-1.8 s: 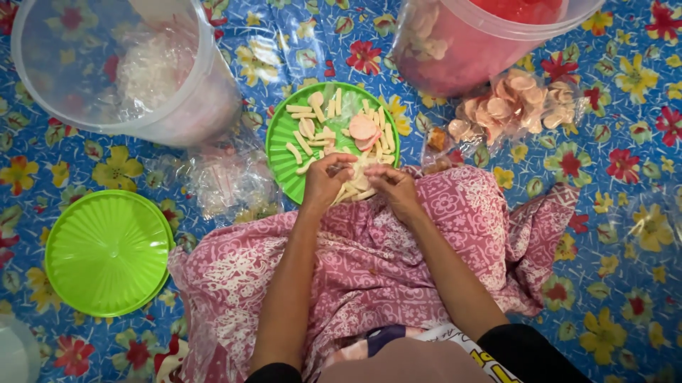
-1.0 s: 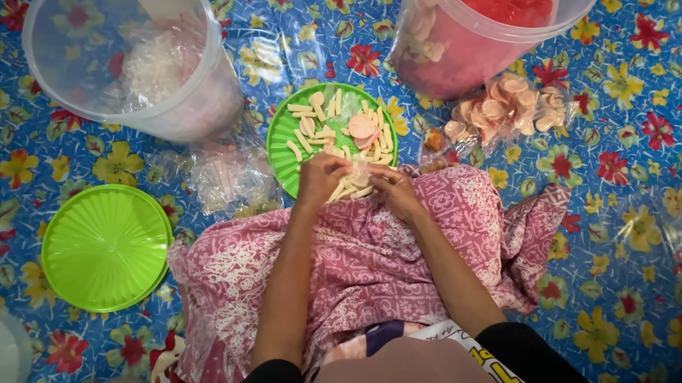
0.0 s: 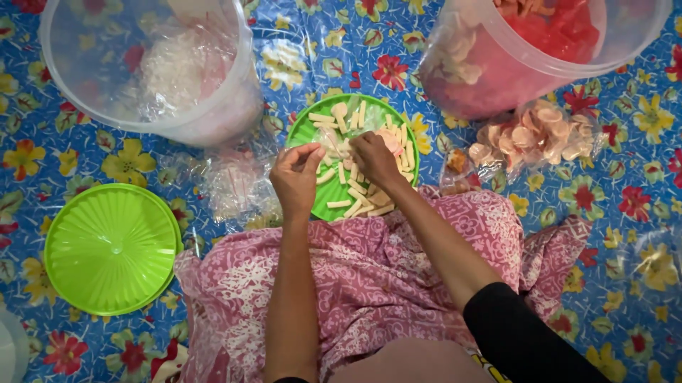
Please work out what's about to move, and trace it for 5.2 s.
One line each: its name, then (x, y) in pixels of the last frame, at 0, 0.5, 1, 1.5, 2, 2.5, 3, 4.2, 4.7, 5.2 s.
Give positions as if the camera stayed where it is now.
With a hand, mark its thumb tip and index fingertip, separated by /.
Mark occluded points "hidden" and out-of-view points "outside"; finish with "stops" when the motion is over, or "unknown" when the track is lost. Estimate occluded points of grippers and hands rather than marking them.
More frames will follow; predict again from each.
small clear plastic bag: (334, 147) (353, 166) (364, 179) (365, 182) (372, 187) (378, 183) (385, 183) (369, 173) (378, 176) (380, 180)
left hand: (325, 151)/(316, 145) (340, 166)/(338, 160) (352, 182)/(353, 176) (358, 186)/(358, 178) (367, 190)/(367, 181) (375, 194)/(377, 169) (380, 186)/(387, 158) (360, 174)/(358, 159) (363, 177)/(364, 161) (370, 187)/(375, 165)
right hand: (353, 156)/(350, 144) (379, 181)/(382, 167) (386, 193)/(387, 181) (384, 193)/(384, 183) (383, 193)/(382, 182) (386, 184)/(386, 177) (397, 179)/(398, 179) (360, 204)/(361, 200) (400, 180)/(399, 175) (394, 181)/(394, 177)

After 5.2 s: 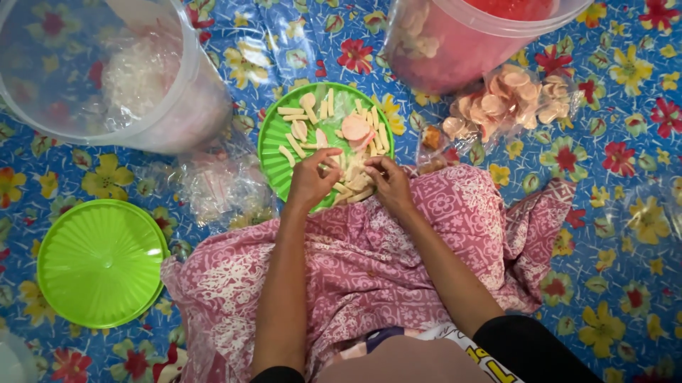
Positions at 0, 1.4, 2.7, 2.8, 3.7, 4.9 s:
left hand: (340, 175)/(342, 152) (354, 181)/(355, 162) (336, 166)/(333, 143) (335, 167)/(332, 144) (349, 185)/(345, 155) (347, 170)/(349, 152)

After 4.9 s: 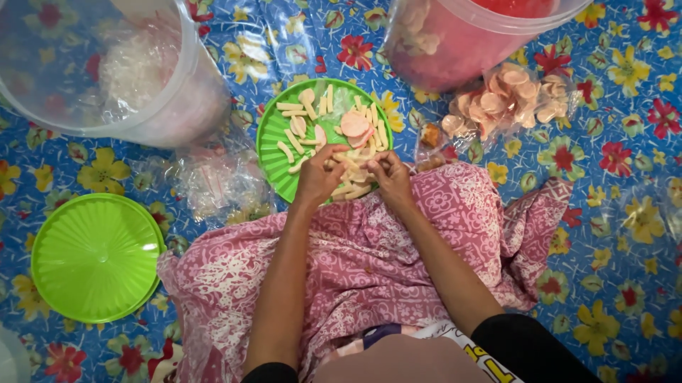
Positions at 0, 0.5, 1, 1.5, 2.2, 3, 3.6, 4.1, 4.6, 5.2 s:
small clear plastic bag: (356, 166) (335, 154) (348, 166) (352, 166) (354, 170) (357, 177) (360, 179) (355, 176) (358, 178) (365, 176)
left hand: (346, 167)/(349, 148) (322, 152)/(319, 140) (328, 162)/(330, 149) (336, 168)/(338, 153) (348, 177)/(346, 162) (351, 175)/(351, 163) (355, 179)/(357, 170) (352, 178)/(352, 160) (356, 172)/(354, 162) (339, 153)/(347, 157)
right hand: (370, 160)/(373, 159) (345, 195)/(345, 188) (366, 168)/(370, 156) (364, 169)/(368, 160) (362, 171)/(363, 156) (362, 171)/(366, 166) (365, 170)/(368, 166) (354, 172)/(357, 165) (354, 172)/(356, 168) (377, 189)/(381, 186)

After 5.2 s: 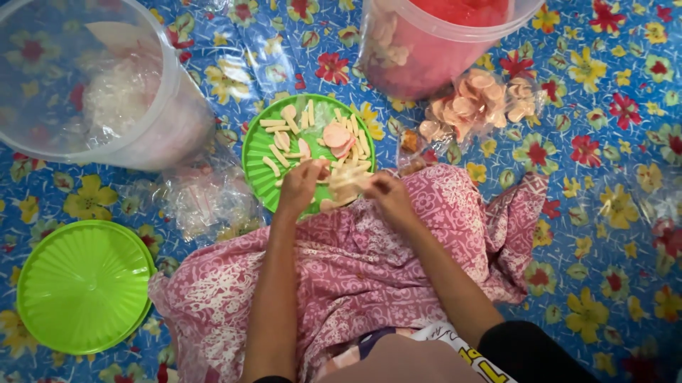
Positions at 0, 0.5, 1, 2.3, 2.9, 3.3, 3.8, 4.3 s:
small clear plastic bag: (347, 183) (539, 65) hidden hidden hidden hidden hidden hidden
small clear plastic bag: hidden hidden hidden (225, 161) (340, 191) (352, 190) (347, 190) (342, 185)
left hand: (321, 163)/(330, 167) (303, 167)/(303, 157) (224, 170)/(226, 161) (221, 157)/(215, 155) (332, 197)/(331, 187) (340, 202)/(340, 197) (244, 187)/(222, 167) (328, 183)/(331, 180)
right hand: (360, 195)/(364, 191) (549, 85)/(546, 89) (380, 166)/(378, 159) (371, 170)/(367, 162) (361, 186)/(349, 172) (366, 176)/(353, 181) (365, 176)/(358, 181) (344, 193)/(346, 180)

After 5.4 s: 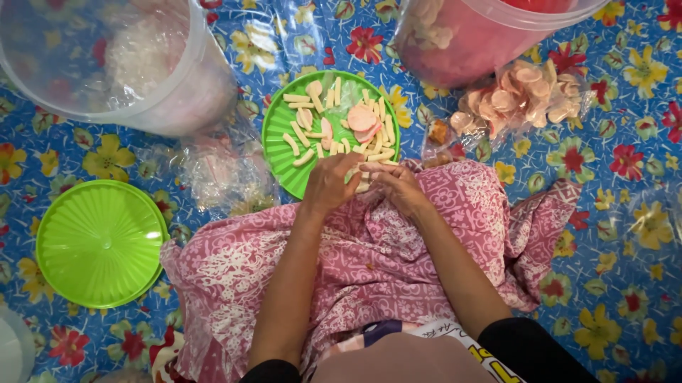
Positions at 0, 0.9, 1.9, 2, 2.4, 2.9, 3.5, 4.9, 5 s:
left hand: (358, 175)/(363, 161) (353, 171)/(356, 161) (354, 173)/(350, 173) (349, 166)/(348, 166) (334, 151)/(334, 163) (363, 169)/(358, 166) (368, 182)/(363, 179) (362, 172)/(358, 173) (362, 173)/(358, 175)
right hand: (368, 176)/(360, 164) (377, 173)/(376, 169) (365, 175)/(368, 174) (367, 174)/(370, 172) (373, 169)/(370, 167) (363, 174)/(366, 170) (362, 185)/(363, 182) (358, 182)/(360, 164) (355, 187)/(357, 167)

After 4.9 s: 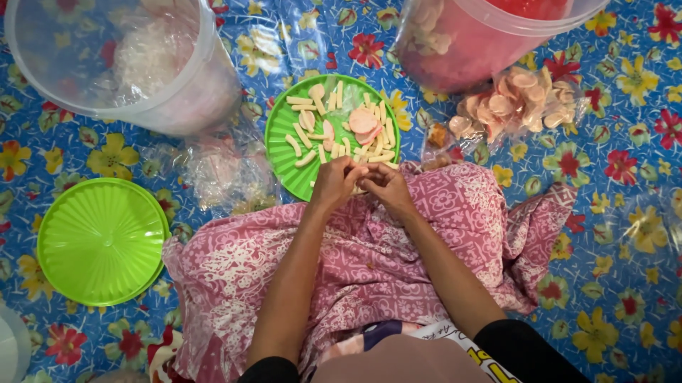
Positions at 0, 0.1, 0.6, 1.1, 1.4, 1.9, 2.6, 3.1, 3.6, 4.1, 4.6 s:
small clear plastic bag: (361, 177) (361, 177) (361, 179) (361, 178) (361, 178) (363, 176) (360, 169) (361, 168) (360, 173) (347, 148) (341, 142)
left hand: (363, 171)/(360, 172) (363, 172)/(359, 174) (363, 171)/(358, 173) (360, 172)/(353, 173) (360, 179)/(353, 183) (348, 173)/(345, 172) (344, 172)/(347, 156) (345, 163)/(342, 150) (361, 180)/(359, 157) (340, 152)/(334, 141) (334, 148)/(327, 138)
right hand: (359, 181)/(361, 163) (356, 185)/(359, 166) (362, 181)/(360, 175) (359, 178)/(358, 170) (361, 182)/(359, 181) (369, 172)/(375, 171) (363, 177)/(365, 165) (365, 180)/(364, 169) (367, 180)/(362, 170) (387, 156)/(383, 146) (374, 174)/(369, 158)

